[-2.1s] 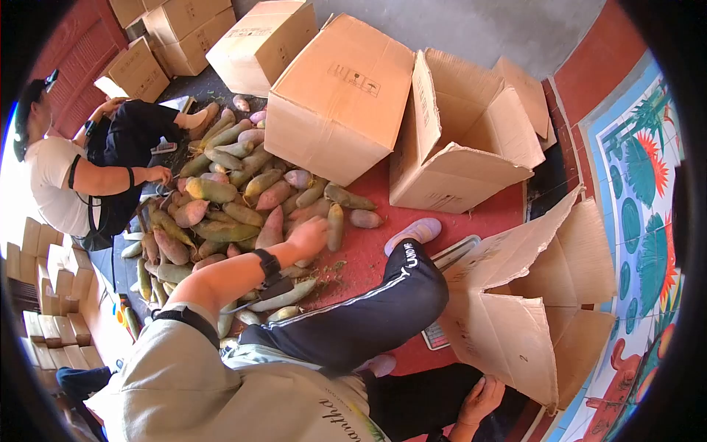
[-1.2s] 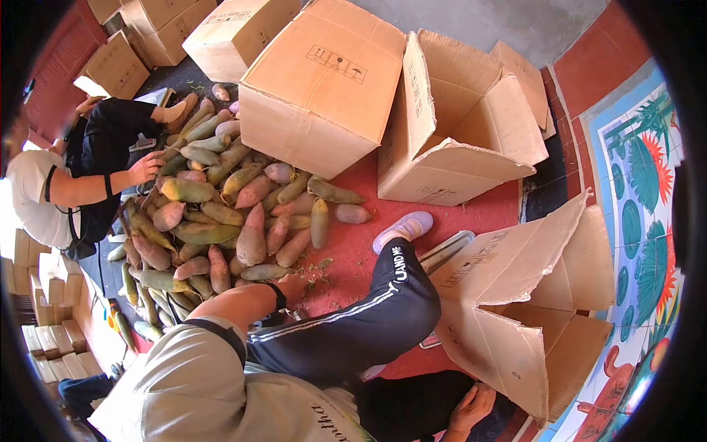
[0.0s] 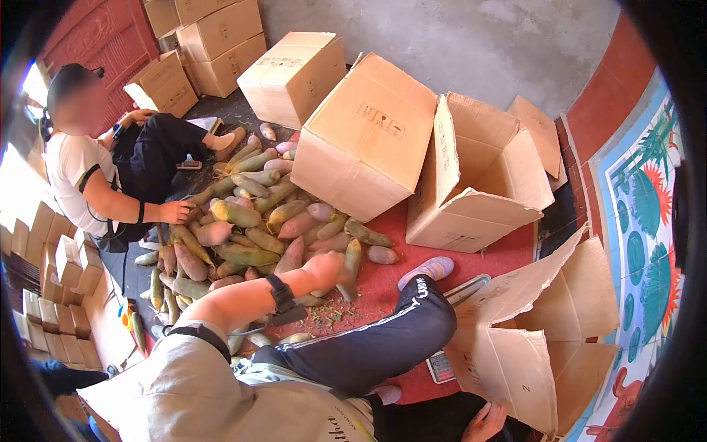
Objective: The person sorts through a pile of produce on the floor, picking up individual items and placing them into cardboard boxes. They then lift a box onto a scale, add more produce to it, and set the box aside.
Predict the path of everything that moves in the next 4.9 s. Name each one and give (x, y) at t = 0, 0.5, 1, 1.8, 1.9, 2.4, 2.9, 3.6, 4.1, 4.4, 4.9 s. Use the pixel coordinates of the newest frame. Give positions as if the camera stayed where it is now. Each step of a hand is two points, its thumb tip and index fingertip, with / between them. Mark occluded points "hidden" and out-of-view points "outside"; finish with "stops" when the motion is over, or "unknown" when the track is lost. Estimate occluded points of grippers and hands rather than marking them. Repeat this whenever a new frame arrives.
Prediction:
long green sweet potato: (346, 286) (414, 229) (477, 345) (569, 379) (574, 381) hidden hidden hidden hidden hidden hidden
left hand: (341, 279)/(338, 262) (349, 203)/(355, 212) (421, 267)/(432, 289) unknown
right hand: (490, 402)/(493, 402) (501, 402)/(503, 400) (508, 416)/(549, 393) unknown

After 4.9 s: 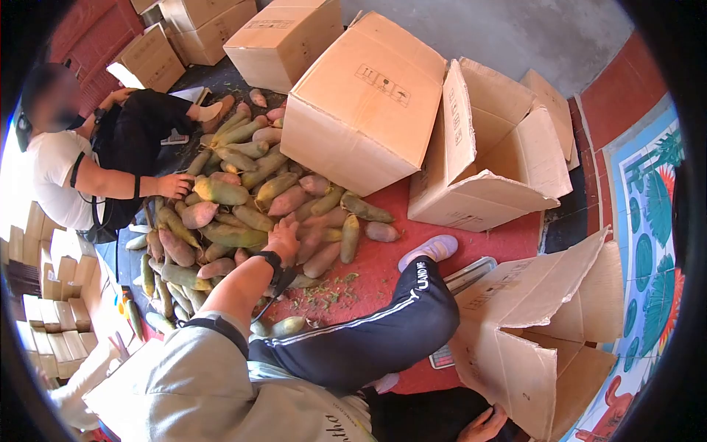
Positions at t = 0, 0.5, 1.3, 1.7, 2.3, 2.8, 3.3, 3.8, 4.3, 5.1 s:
large reddish-purple sweet potato: (285, 236) (285, 236) (281, 254) (279, 265) (280, 270) (313, 266) (344, 257) (437, 338) (472, 405) (583, 395)
left hand: (296, 243)/(298, 219) (300, 242)/(297, 227) (295, 267)/(299, 245) (294, 270)/(287, 252) (282, 282)/(279, 271) (305, 269)/(301, 256) (324, 250)/(324, 244) (386, 311)/(413, 302) (448, 388)/(473, 365) (497, 358)/(517, 306)
right hand: (494, 405)/(498, 404) (493, 403)/(497, 401) (493, 406)/(496, 403) (494, 409)/(497, 407) (493, 413)/(495, 409) (491, 413)/(493, 409) (490, 413)/(492, 409) (482, 432)/(521, 404) outside/(524, 405) (575, 417)/(604, 407)

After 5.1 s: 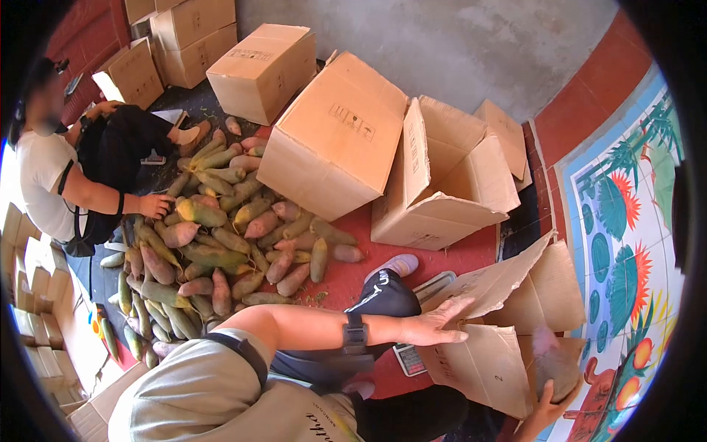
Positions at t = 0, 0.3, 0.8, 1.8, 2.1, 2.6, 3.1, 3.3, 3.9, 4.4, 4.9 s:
large reddish-purple sweet potato: (553, 365) (536, 362) hidden hidden hidden hidden hidden hidden hidden hidden hidden
left hand: (463, 340)/(474, 298) (464, 350)/(477, 307) (460, 359)/(479, 316) (453, 352)/(474, 314) (454, 351)/(472, 310) (452, 350)/(470, 309) (451, 347)/(471, 313) (444, 332)/(463, 304) (233, 234)/(231, 215) (202, 252)/(204, 232) (224, 261)/(227, 242)
right hand: (552, 385)/(580, 373) (530, 371)/(550, 353) (534, 361)/(536, 354) (532, 386)/(538, 380) (516, 404)/(529, 398) (463, 395)/(472, 390) (457, 392)/(466, 386) stops

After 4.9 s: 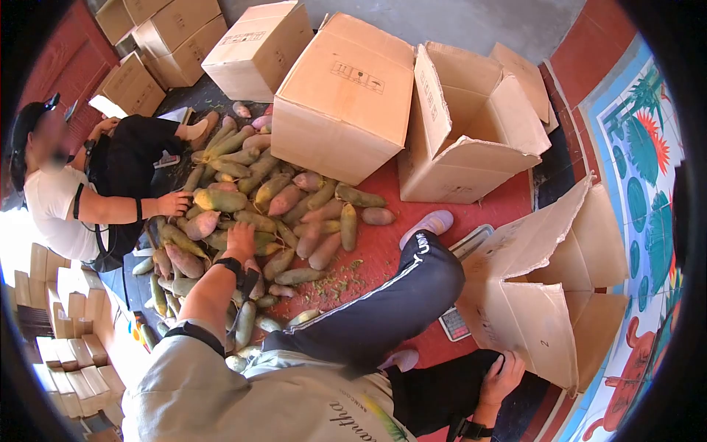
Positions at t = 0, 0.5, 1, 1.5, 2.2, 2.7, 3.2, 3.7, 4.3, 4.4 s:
plump green sweet potato with yellow tip: (220, 200) (225, 198) (231, 204) (243, 213) (378, 234) (457, 356) (582, 362) (580, 341) hidden hidden
left hand: (250, 244)/(250, 225) (219, 211)/(206, 185) (226, 222)/(211, 204) (244, 227)/(225, 218) (354, 235)/(356, 230) (438, 353)/(445, 331) (504, 299)/(511, 286) (505, 308)/(507, 274) (501, 318)/(508, 276) (502, 317)/(508, 274)
right hand: (503, 357)/(507, 352) (501, 354)/(506, 349) (498, 351)/(504, 345) (500, 353)/(505, 348) (499, 357)/(506, 350) (453, 379)/(497, 350) (566, 399)/(600, 388) (581, 345)/(593, 337) (589, 340)/(582, 343) (589, 342)/(583, 344)

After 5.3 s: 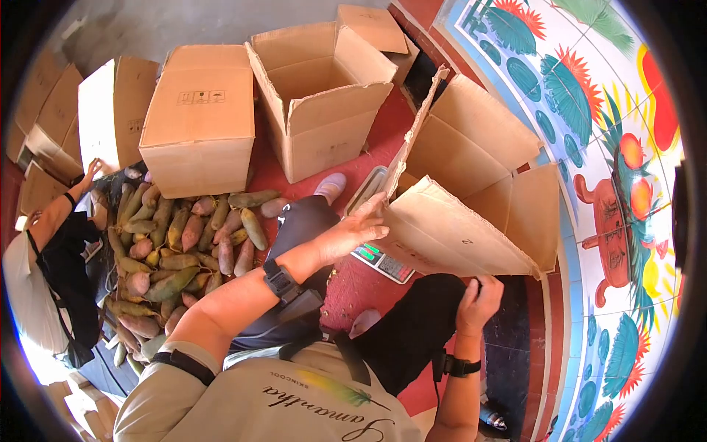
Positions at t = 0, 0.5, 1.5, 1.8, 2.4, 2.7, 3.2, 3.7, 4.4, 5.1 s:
left hand: (388, 230)/(383, 194) (391, 231)/(385, 195) (399, 234)/(390, 191) (401, 232)/(390, 189) (196, 225)/(213, 211) (151, 240)/(168, 225) (161, 252)/(172, 242) (207, 358)/(208, 350) (226, 374)/(224, 369) (230, 372)/(224, 368)
right hand: (476, 280)/(482, 274) (455, 279)/(459, 273) (447, 276)/(456, 271) (444, 275)/(450, 275) (456, 276)/(458, 273) stops

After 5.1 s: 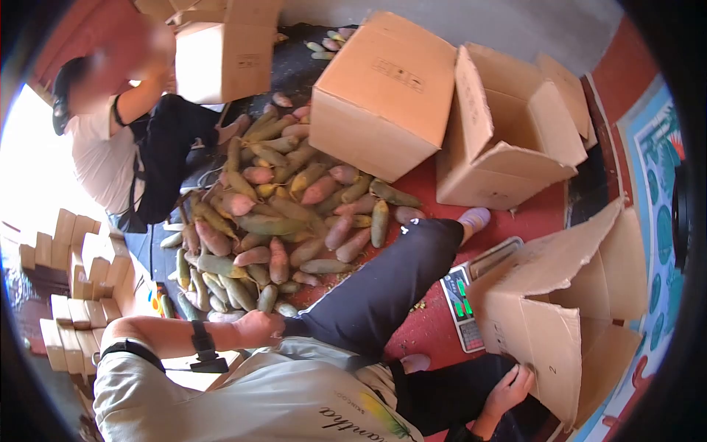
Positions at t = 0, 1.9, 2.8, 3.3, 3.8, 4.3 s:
left hand: (278, 342)/(275, 334) (271, 336)/(274, 333) (282, 342)/(286, 338) (277, 342)/(292, 336) (287, 343)/(290, 340) (283, 350)/(292, 343)

